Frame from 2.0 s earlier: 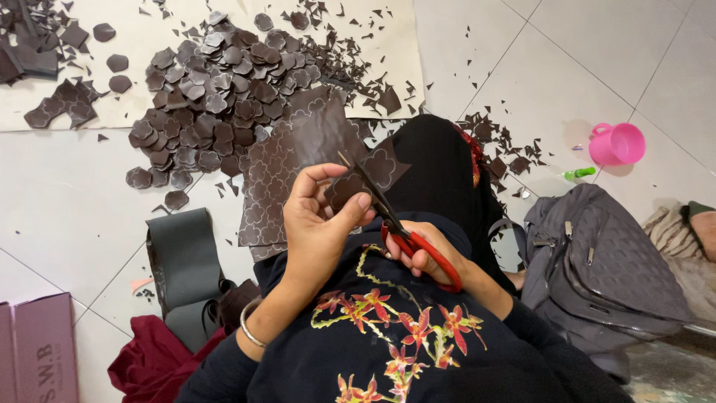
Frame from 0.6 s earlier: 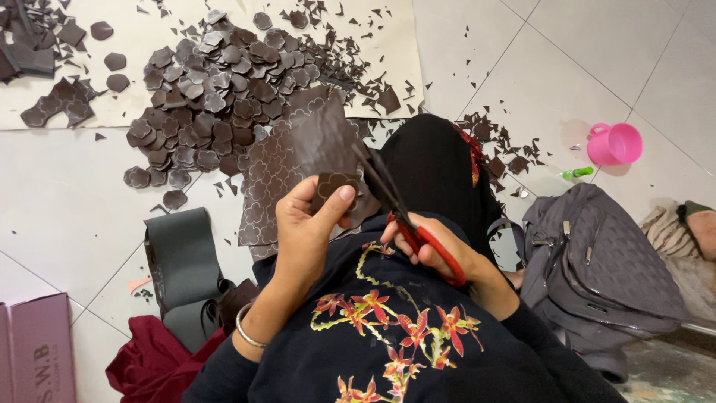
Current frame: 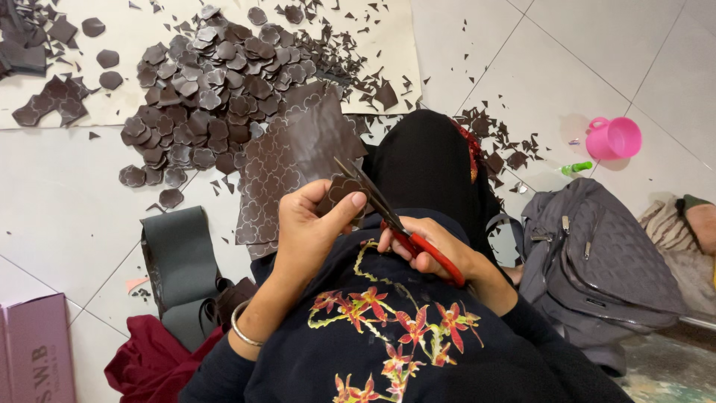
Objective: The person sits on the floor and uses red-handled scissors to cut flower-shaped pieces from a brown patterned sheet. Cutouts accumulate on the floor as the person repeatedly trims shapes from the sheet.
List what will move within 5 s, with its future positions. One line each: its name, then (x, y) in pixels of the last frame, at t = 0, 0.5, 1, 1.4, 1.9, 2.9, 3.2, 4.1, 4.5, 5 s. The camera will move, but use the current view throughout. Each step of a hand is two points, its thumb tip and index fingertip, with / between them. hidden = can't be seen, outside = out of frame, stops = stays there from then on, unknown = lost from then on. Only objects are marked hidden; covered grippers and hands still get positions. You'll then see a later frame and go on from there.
red-handled scissors: (401, 228) (403, 229) (403, 229) (410, 200) (362, 218) (400, 204) (398, 213) (393, 218) (393, 216) (400, 219)
small brown flower-shaped piece: (342, 193) (342, 193) (342, 192) (360, 216) (315, 210) (349, 190) (346, 177) stops
left hand: (359, 197)/(359, 198) (359, 199)/(359, 201) (359, 198)/(358, 202) (375, 226)/(369, 208) (331, 209)/(329, 189) (352, 197)/(352, 187) (356, 187)/(350, 178) (359, 186)/(351, 179) (358, 187)/(350, 178) (354, 184)/(352, 188)
right hand: (429, 263)/(386, 250) (432, 261)/(398, 255) (427, 255)/(412, 257) (402, 238)/(390, 217) (340, 226)/(344, 219) (398, 238)/(377, 217) (408, 251)/(377, 221) (416, 257)/(379, 233) (415, 254)/(393, 241) (428, 256)/(377, 228)

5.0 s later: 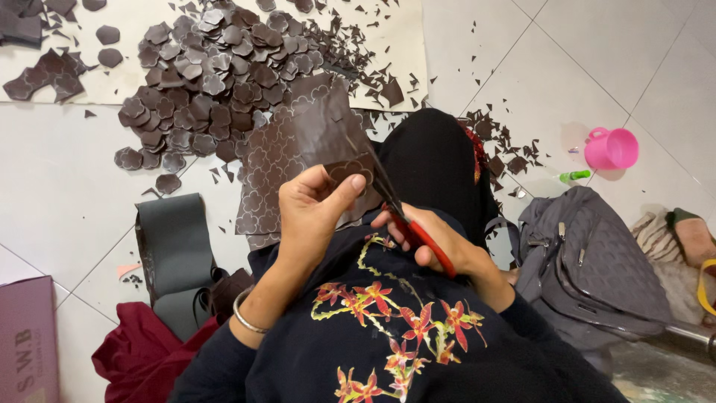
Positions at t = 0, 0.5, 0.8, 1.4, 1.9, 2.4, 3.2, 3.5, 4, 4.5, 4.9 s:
red-handled scissors: (402, 217) (398, 217) (402, 218) (406, 221) (412, 209) (413, 221) (404, 218) (403, 216) (403, 216) (418, 217) (434, 189)
right hand: (430, 255)/(376, 225) (432, 261)/(382, 237) (430, 257)/(398, 241) (436, 256)/(409, 244) (442, 251)/(398, 228) (435, 263)/(392, 231) (433, 259)/(396, 242) (432, 257)/(401, 242) (430, 256)/(402, 243) (453, 253)/(426, 245) (423, 221)/(425, 209)

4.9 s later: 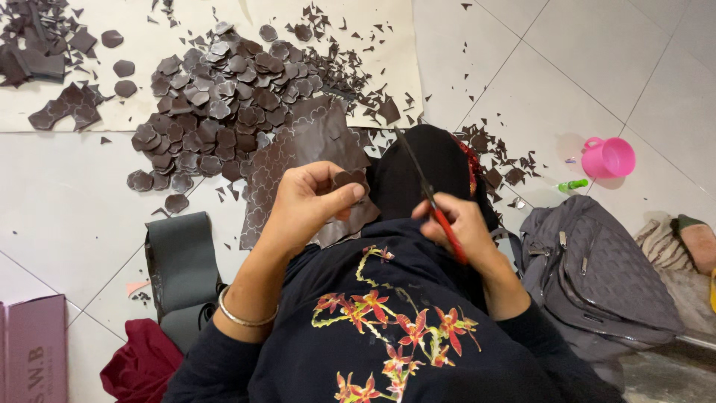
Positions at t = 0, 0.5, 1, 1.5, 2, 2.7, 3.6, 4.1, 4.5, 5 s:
red-handled scissors: (433, 201) (422, 171) (402, 214) (387, 217) (385, 216) (383, 216) (421, 171) (419, 170) stops
small brown flower-shaped piece: (349, 181) (331, 204) (338, 201) (339, 196) (337, 196) (337, 195) (247, 209) (234, 210) (238, 210) hidden
left hand: (357, 191)/(353, 190) (334, 199)/(340, 194) (351, 203)/(351, 200) (351, 196)/(348, 198) (350, 196)/(345, 198) (349, 196)/(344, 199) (252, 205)/(247, 196) (233, 210)/(228, 206) (237, 209)/(233, 206) (205, 142)/(191, 141)
right hand: (423, 233)/(425, 222) (420, 184)/(434, 172) (403, 230)/(390, 219) (393, 244)/(375, 228) (390, 244)/(375, 233) (397, 244)/(374, 233) (440, 150)/(405, 173) (436, 149)/(402, 173) stops

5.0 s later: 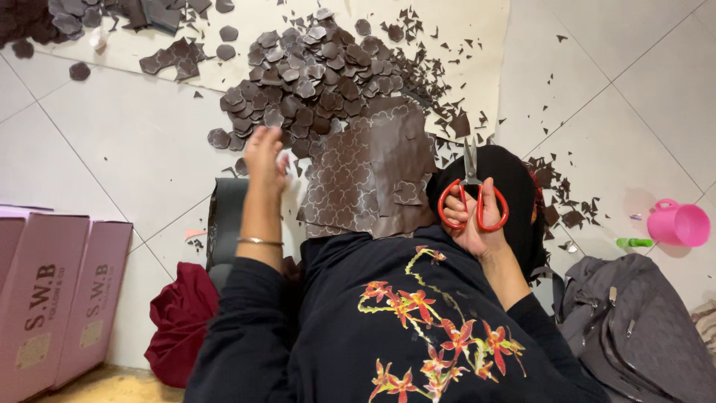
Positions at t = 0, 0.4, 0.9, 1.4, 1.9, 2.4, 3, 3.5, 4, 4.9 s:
red-handled scissors: (472, 187) (466, 192) (460, 192) (421, 198) (417, 195) (418, 196) (420, 199) stops
small brown flower-outlined piece: (407, 193) (407, 193) (400, 193) (405, 151) (404, 156) (406, 158) (409, 158) (405, 158) (401, 158) (398, 156)
left hand: (280, 116)/(265, 113) (388, 213)/(361, 169) (392, 194)/(393, 181) (404, 150)/(405, 143) (404, 162)/(397, 149) (406, 162)/(397, 149) (406, 163)/(398, 152) (403, 164)/(398, 150) (398, 163)/(392, 150) (397, 161)/(389, 141)
right hand: (494, 170)/(453, 187) (482, 176)/(449, 192) (460, 182)/(436, 191) (415, 217)/(399, 191) (423, 221)/(398, 199) (436, 220)/(398, 205) (435, 222)/(403, 209) (439, 223)/(405, 213) (436, 223)/(406, 216) (436, 225)/(407, 219)

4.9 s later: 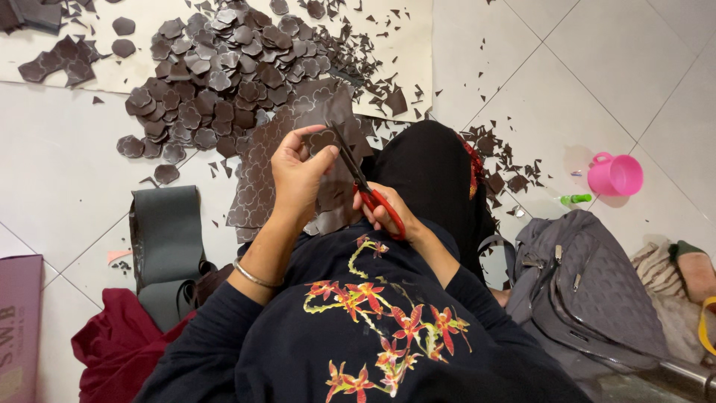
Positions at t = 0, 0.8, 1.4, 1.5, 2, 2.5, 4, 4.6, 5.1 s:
left hand: (334, 148)/(324, 127) (332, 148)/(322, 124) (335, 148)/(325, 126) (338, 149)/(326, 126) (345, 148)/(332, 130) (347, 146)/(336, 132) (339, 146)/(337, 149) (330, 152)/(324, 155) (328, 154)/(323, 157)
right hand: (381, 209)/(357, 206) (385, 213)/(359, 209) (387, 212)/(361, 210) (388, 211)/(358, 209) (389, 206)/(364, 207) (389, 206)/(364, 206) (390, 209)/(368, 208) (382, 214)/(365, 211) (377, 214)/(374, 213)

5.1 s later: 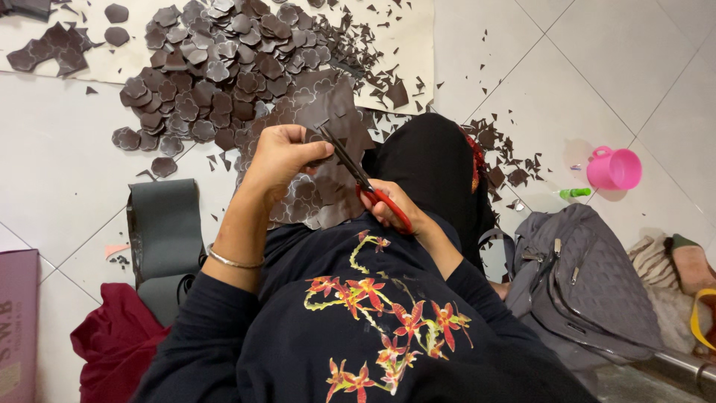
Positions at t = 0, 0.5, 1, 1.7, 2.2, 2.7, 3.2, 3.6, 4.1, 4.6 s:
red-handled scissors: (367, 186) (361, 181) (363, 186) (370, 179) (401, 158) (405, 154) (377, 177) (365, 179) stops
small brown flower-outlined piece: (317, 142) (318, 139) (316, 139) (321, 132) (363, 164) (356, 170) (328, 140) (329, 137) (340, 145) (341, 146)
left hand: (328, 147)/(323, 150) (328, 145)/(322, 146) (324, 151)/(315, 151) (332, 137)/(328, 140) (363, 168)/(361, 156) (362, 173)/(356, 163) (335, 146)/(326, 135) (336, 140)/(326, 133) (348, 146)/(335, 139) (348, 149)/(335, 145)
right hand: (378, 208)/(374, 206) (376, 204)/(351, 198) (375, 207)/(360, 204) (389, 196)/(362, 200) (368, 176)/(368, 168) (368, 175)/(375, 161) (367, 193)/(353, 164) (359, 206)/(347, 176) (370, 204)/(348, 180) (376, 201)/(348, 182)

